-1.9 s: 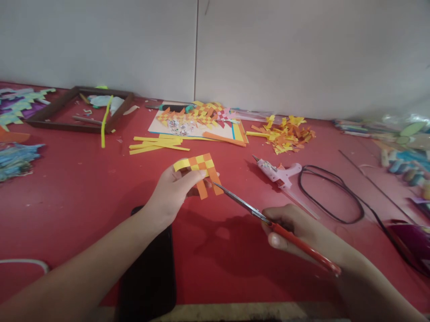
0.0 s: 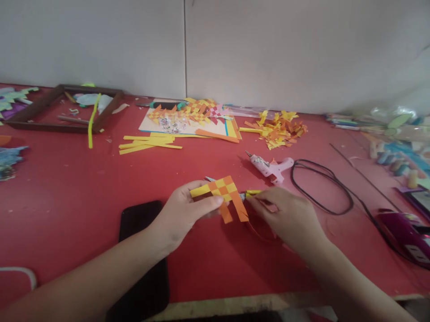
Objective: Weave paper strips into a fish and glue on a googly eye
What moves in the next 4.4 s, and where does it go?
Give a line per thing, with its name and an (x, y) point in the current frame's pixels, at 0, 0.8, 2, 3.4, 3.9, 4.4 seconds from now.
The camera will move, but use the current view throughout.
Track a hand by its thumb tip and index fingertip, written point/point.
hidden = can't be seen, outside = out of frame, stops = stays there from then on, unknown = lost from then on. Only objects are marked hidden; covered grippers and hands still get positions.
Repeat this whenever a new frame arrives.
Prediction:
orange and yellow woven paper fish: (223, 191) (220, 224) (218, 212) (195, 159) (188, 153) (193, 158)
scissors with red and yellow handles: (245, 196) (245, 197) (245, 197) hidden hidden (260, 222)
left hand: (224, 198)/(220, 195) (236, 218)/(224, 201) (230, 214)/(218, 185) (194, 162)/(192, 166) (186, 158)/(183, 161) (191, 161)/(191, 166)
right hand: (254, 196)/(254, 202) (238, 218)/(239, 227) (239, 212)/(241, 218) unknown

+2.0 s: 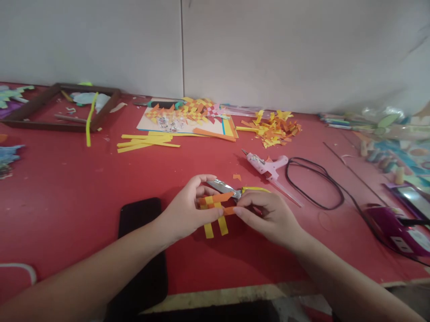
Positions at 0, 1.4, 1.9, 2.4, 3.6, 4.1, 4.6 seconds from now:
orange and yellow woven paper fish: (215, 207) (193, 157) (186, 151) (190, 156) (198, 162) stops
scissors with red and yellow handles: (241, 192) hidden hidden (255, 217) stops
left hand: (227, 209)/(215, 182) (192, 159)/(190, 163) (184, 155)/(181, 159) (189, 158)/(189, 164) (197, 164)/(196, 170) stops

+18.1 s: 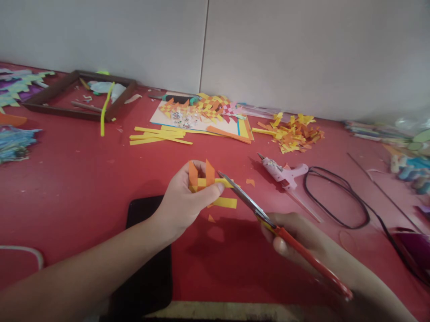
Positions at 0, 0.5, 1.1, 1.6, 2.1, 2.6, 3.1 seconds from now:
orange and yellow woven paper fish: (209, 183) (201, 174) (196, 169) (199, 170) stops
scissors with red and yellow handles: (271, 224) (277, 214) (273, 213) (272, 219) stops
left hand: (223, 182)/(208, 181) (220, 171)/(204, 169) (216, 172)/(198, 158) (219, 175)/(200, 159) stops
right hand: (271, 244)/(281, 248) (278, 234)/(277, 241) (267, 230)/(280, 236) (264, 232)/(282, 241) stops

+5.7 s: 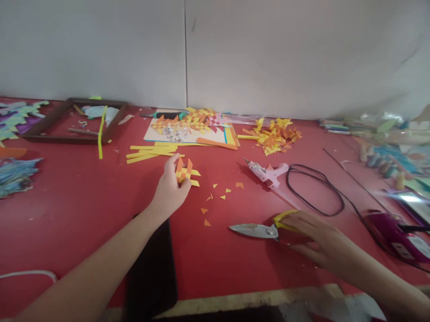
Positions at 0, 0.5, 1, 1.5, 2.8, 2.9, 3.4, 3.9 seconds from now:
small orange and yellow paper offcuts: (216, 196) (216, 196) (211, 196) (206, 208) (209, 209) (212, 206) (207, 215) (206, 210)
right hand: (289, 239)/(276, 225) (241, 204)/(237, 185) (220, 199)/(211, 183) (227, 222)/(211, 202) (213, 205)/(206, 208) (215, 200)/(209, 202) (207, 218)/(205, 220) (212, 212)/(208, 217)

